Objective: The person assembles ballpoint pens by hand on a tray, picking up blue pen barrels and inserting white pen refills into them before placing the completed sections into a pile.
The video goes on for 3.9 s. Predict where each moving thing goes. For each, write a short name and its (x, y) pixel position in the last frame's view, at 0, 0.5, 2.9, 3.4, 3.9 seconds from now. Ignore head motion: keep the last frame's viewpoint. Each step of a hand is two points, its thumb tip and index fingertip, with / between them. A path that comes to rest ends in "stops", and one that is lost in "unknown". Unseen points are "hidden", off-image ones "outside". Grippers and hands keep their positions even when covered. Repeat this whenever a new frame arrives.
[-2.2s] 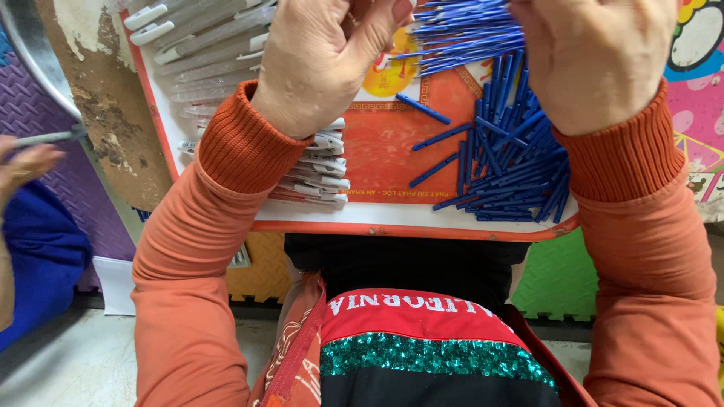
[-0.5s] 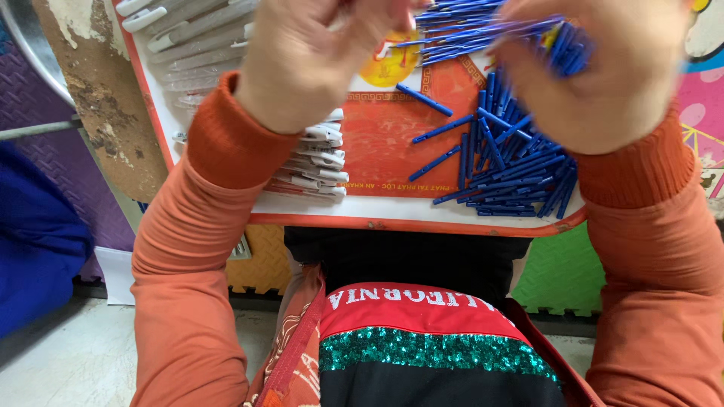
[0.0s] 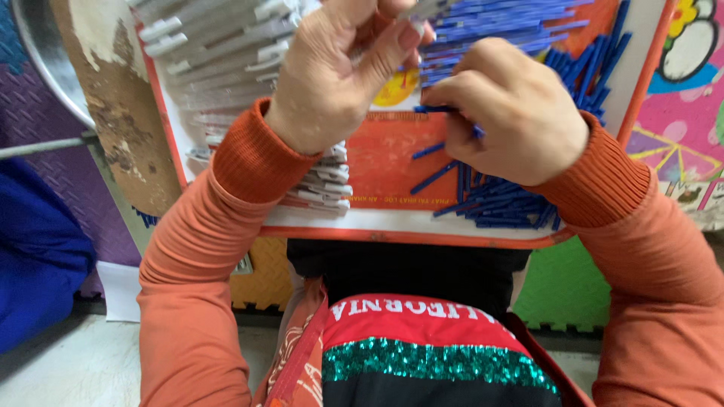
clear pen barrel with white clip: (416, 14) (436, 36) hidden (480, 47) hidden
short dark blue plastic tube: (441, 110) (504, 26) hidden hidden hidden
left hand: (412, 33)/(410, 27) (431, 46)/(454, 12) unknown
right hand: (459, 104)/(430, 93) (510, 18)/outside unknown

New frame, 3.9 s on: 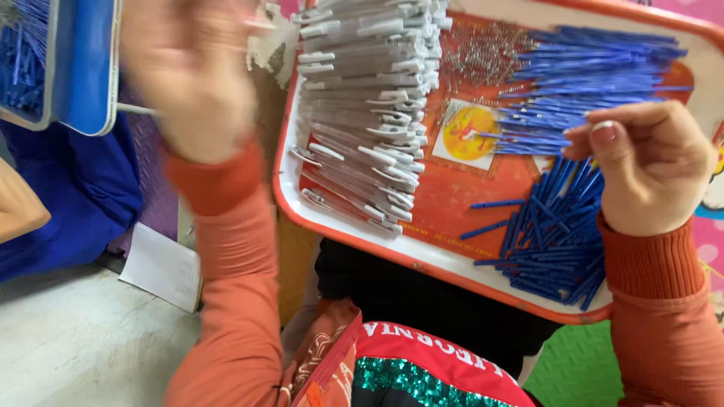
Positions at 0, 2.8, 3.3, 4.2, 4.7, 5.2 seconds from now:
clear pen barrel with white clip: hidden hidden hidden (542, 148) (535, 144) (515, 104)
right hand: (604, 116)/(600, 121) (571, 123)/(575, 123) (567, 124)/(568, 126) (545, 161)/(555, 156) (546, 150)/(549, 157) (540, 151)/(544, 154)

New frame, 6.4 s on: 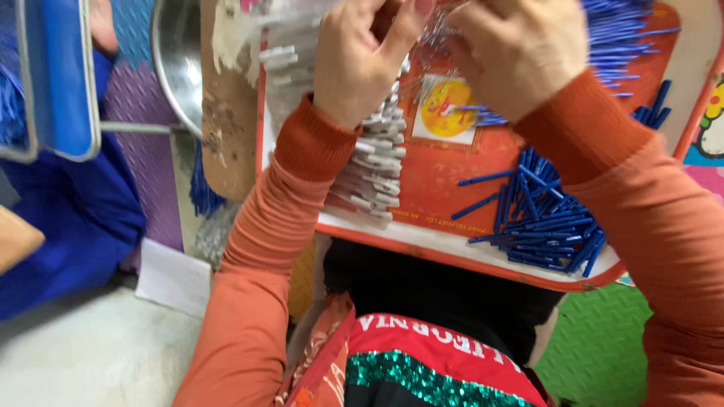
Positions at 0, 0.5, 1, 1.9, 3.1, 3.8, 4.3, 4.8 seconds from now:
clear pen barrel with white clip: hidden hidden hidden (490, 77) outside (507, 73) (496, 58) (483, 41)
left hand: (427, 4)/(426, 13) (419, 10)/(392, 34) (435, 9)/(398, 44) (502, 81)/(501, 82) (449, 24)/outside (492, 87)/(513, 54) (479, 63)/(441, 91) (492, 57)/(497, 36)

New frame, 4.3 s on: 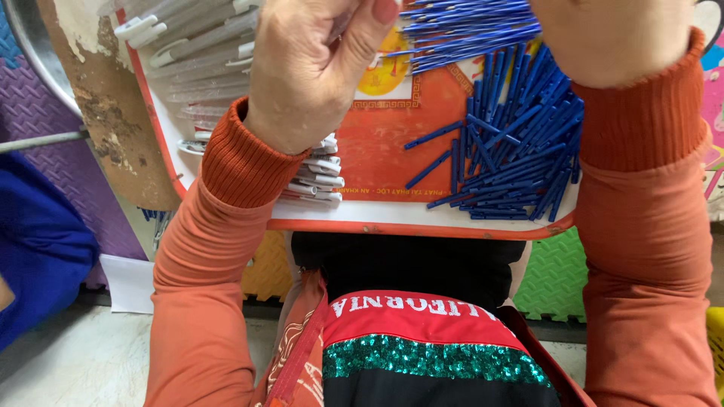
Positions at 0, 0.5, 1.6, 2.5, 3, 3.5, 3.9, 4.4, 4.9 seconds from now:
clear pen barrel with white clip: outside outside (384, 4) outside (402, 7) (319, 13) (365, 10) (395, 11) (404, 13)
short dark blue plastic tube: hidden hidden hidden hidden hidden hidden (444, 116) outside outside
thin blue ink refill: hidden hidden outside hidden hidden (316, 16) (348, 24) (362, 35) hidden
left hand: (385, 0)/(348, 47) outside (406, 14)/outside (391, 9)/outside (405, 31)/outside outside/(319, 41) (391, 14)/(387, 2) (402, 30)/outside (401, 34)/outside

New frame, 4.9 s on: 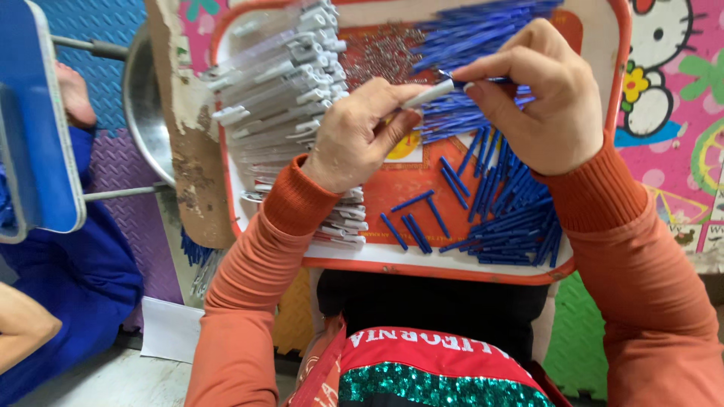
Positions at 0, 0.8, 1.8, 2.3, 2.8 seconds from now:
clear pen barrel with white clip: (419, 99) (430, 93) (435, 76) (431, 88) (435, 84)
left hand: (417, 112)/(429, 88) (416, 114)/(430, 90) (397, 93)/(415, 73) (405, 99)/(422, 79) (406, 100)/(422, 81)
right hand: (470, 75)/(459, 70) (490, 63)/(498, 59) (517, 45)/(497, 60) unknown

